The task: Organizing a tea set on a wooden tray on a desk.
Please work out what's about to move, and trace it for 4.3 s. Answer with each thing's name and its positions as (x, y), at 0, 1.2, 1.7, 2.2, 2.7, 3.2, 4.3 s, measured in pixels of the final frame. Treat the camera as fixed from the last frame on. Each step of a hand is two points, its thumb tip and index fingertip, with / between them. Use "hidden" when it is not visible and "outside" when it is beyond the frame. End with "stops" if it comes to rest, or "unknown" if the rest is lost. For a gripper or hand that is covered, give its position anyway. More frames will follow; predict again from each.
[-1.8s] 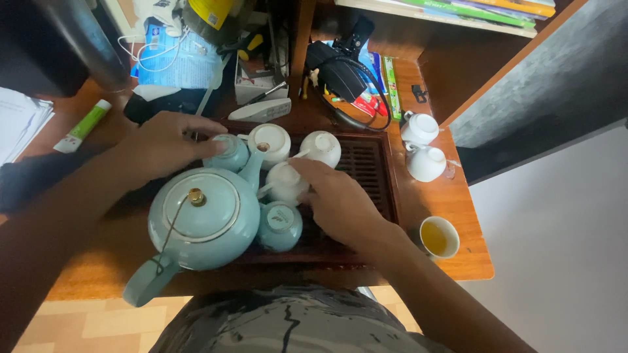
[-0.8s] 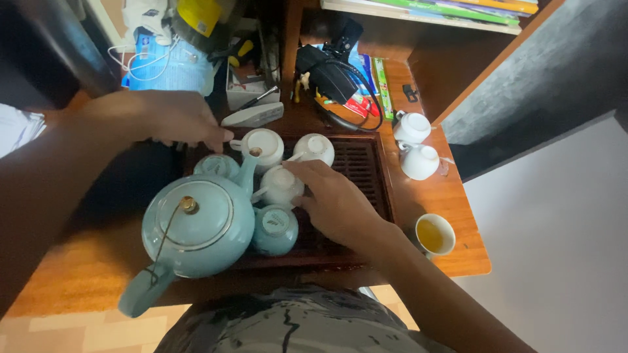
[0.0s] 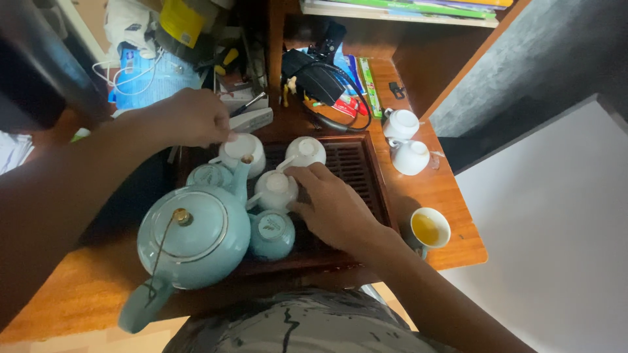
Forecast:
round white teacup: (410, 157) (410, 157) (410, 157) (410, 157) (421, 154) (417, 157) (373, 169)
left hand: (233, 140)/(216, 141) (275, 135)/(272, 117) (307, 158)/(317, 144) (398, 166)/(394, 162) (403, 158)/(409, 154) (406, 160)/(407, 145) (378, 201)/(391, 150)
right hand: (292, 206)/(288, 173) (307, 164)/(316, 138) (334, 173)/(336, 161) (389, 172)/(393, 162) (417, 168)/(442, 151) (419, 160)/(433, 141) (388, 184)/(400, 148)

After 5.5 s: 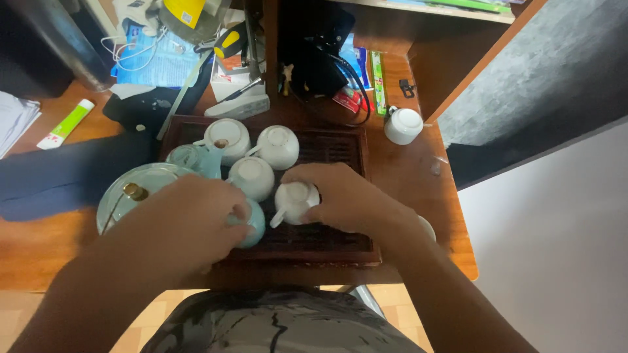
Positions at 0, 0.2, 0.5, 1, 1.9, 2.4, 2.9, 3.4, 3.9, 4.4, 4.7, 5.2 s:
round white teacup: (295, 201) (290, 208) (284, 203) (281, 219) (294, 229) stops
white teacup with wide base: (403, 126) (403, 126) (403, 126) (403, 126) (403, 126) (403, 126) (404, 130) (400, 157) (411, 151) (346, 175) (332, 177) (316, 170)
left hand: (248, 232)/(240, 228) (246, 205)/(244, 209) (239, 167)/(237, 161) (264, 186)/(262, 180) (309, 206)/(305, 201) (370, 190)/(379, 142) (378, 201)/(357, 187) (357, 188)/(359, 183) (383, 218)/(363, 154) (328, 179)/(339, 145) (310, 192)/(321, 173) (314, 179)/(319, 153)
right hand: (299, 222)/(287, 183) (306, 217)/(277, 187) (290, 223)/(306, 178) (276, 243)/(313, 215) (316, 201)/(320, 194) (392, 134)/(408, 119) (395, 157)/(404, 127) (399, 161)/(419, 138) (407, 161)/(432, 140) (339, 189)/(342, 150) (327, 194)/(333, 156) (330, 185)/(334, 162)

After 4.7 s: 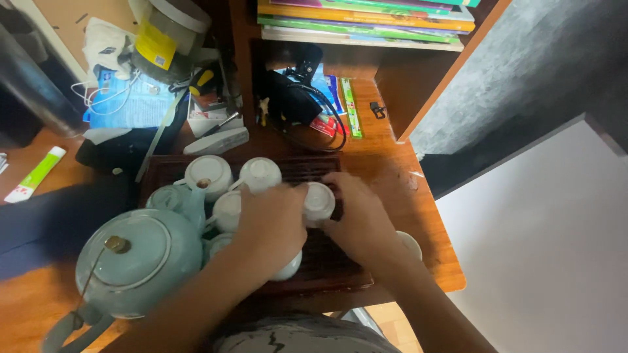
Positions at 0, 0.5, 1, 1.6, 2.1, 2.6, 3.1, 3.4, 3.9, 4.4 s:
white teacup with wide base: (317, 203) (300, 196) (289, 201) (280, 211) (274, 218) (288, 206) (281, 203) (279, 203) (276, 203) (273, 207)
left hand: (296, 220)/(306, 200) (299, 206)/(301, 180) (290, 191)/(298, 182) (286, 201)/(296, 194) (284, 211)/(289, 201) (285, 224)/(300, 182) (216, 177)/(189, 164) (222, 182)/(185, 171) (216, 187)/(196, 164) (257, 147)/(254, 141)
right hand: (313, 221)/(315, 184) (315, 211)/(317, 188) (297, 216)/(310, 194) (285, 221)/(303, 203) (268, 244)/(290, 211) (266, 237)/(307, 204) (263, 218)/(302, 181) (257, 210)/(296, 174) (257, 207)/(290, 168) (310, 171)/(323, 163)

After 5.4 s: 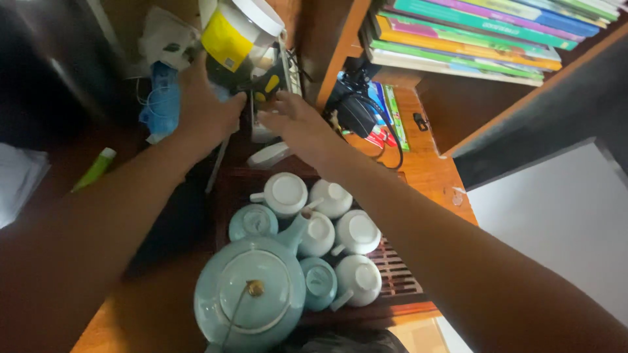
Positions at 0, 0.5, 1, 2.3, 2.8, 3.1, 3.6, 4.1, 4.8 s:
white teacup with wide base: (357, 232) (357, 232) (357, 232) (357, 232) (357, 232) (357, 232) (357, 232) (359, 249) (365, 249)
jar with white lid and yellow label: (238, 35) (238, 38) (248, 48) (381, 133) (402, 188) (403, 186) (403, 187) (409, 191) (403, 197)
left hand: (241, 99)/(204, 52) (241, 84)/(193, 28) (250, 91)/(196, 45) (365, 184)/(342, 130) (378, 223)/(379, 173) (368, 221)/(365, 170) (374, 237)/(364, 186) (357, 268)/(350, 215) (359, 247)/(349, 221)
right hand: (259, 116)/(262, 97) (264, 66)/(259, 70) (262, 77)/(255, 78) (368, 167)/(402, 133) (390, 216)/(415, 186) (381, 222)/(420, 195) (385, 225)/(420, 200) (391, 230)/(422, 201) (380, 236)/(422, 200)

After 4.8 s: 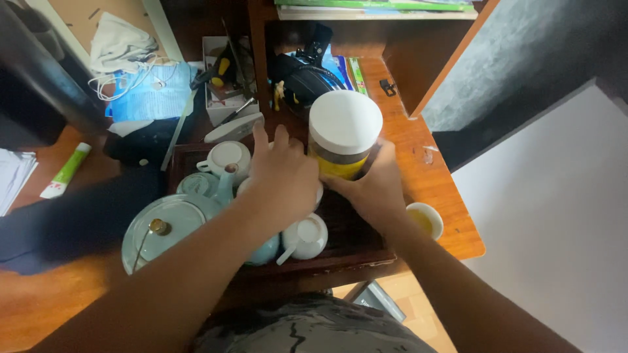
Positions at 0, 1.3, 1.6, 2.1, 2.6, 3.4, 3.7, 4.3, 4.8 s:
white teacup with wide base: (316, 194) hidden hidden hidden hidden hidden (296, 185) stops
jar with white lid and yellow label: (342, 137) (357, 126) (353, 134) (348, 137) (345, 139) (344, 135) (336, 133) stops
light blue teacup of tea: (423, 222) (423, 222) (423, 222) (423, 222) (423, 222) (423, 222) (423, 222) (453, 221) (458, 217)
left hand: (307, 192)/(298, 171) (326, 209)/(303, 181) (328, 208)/(301, 172) (325, 203)/(309, 183) (320, 197)/(303, 178) (347, 202)/(319, 184) (392, 220)/(361, 204) (432, 245)/(421, 200) (444, 243)/(422, 191)
right hand: (323, 178)/(364, 139) (325, 161)/(371, 131) (326, 169)/(365, 135) (332, 176)/(365, 139) (330, 181)/(359, 147) (329, 178)/(360, 131) (407, 187)/(445, 168) (436, 247)/(438, 253) (437, 227)/(426, 237)

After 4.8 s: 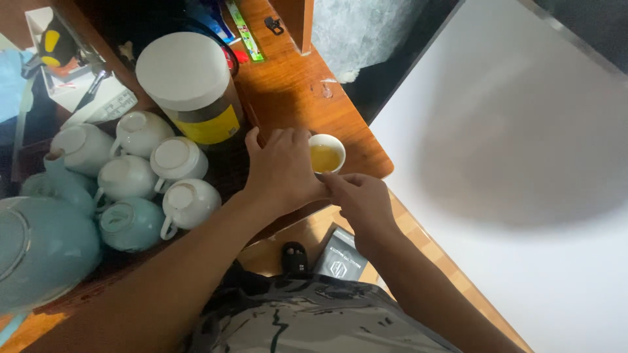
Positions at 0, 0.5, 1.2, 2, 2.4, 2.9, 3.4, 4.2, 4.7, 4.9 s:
light blue teacup of tea: (324, 157) (294, 147) (222, 170) (55, 246) outside outside outside outside hidden hidden
left hand: (337, 188)/(308, 140) (319, 176)/(277, 131) (265, 199)/(211, 152) (162, 233)/(66, 212) (128, 241)/(2, 219) (27, 319)/outside outside outside outside outside
right hand: (324, 173)/(325, 187) (306, 172)/(311, 184) (257, 195)/(271, 201) (161, 229)/(187, 218) (121, 240)/(145, 236) (19, 313)/(59, 291) outside outside outside outside

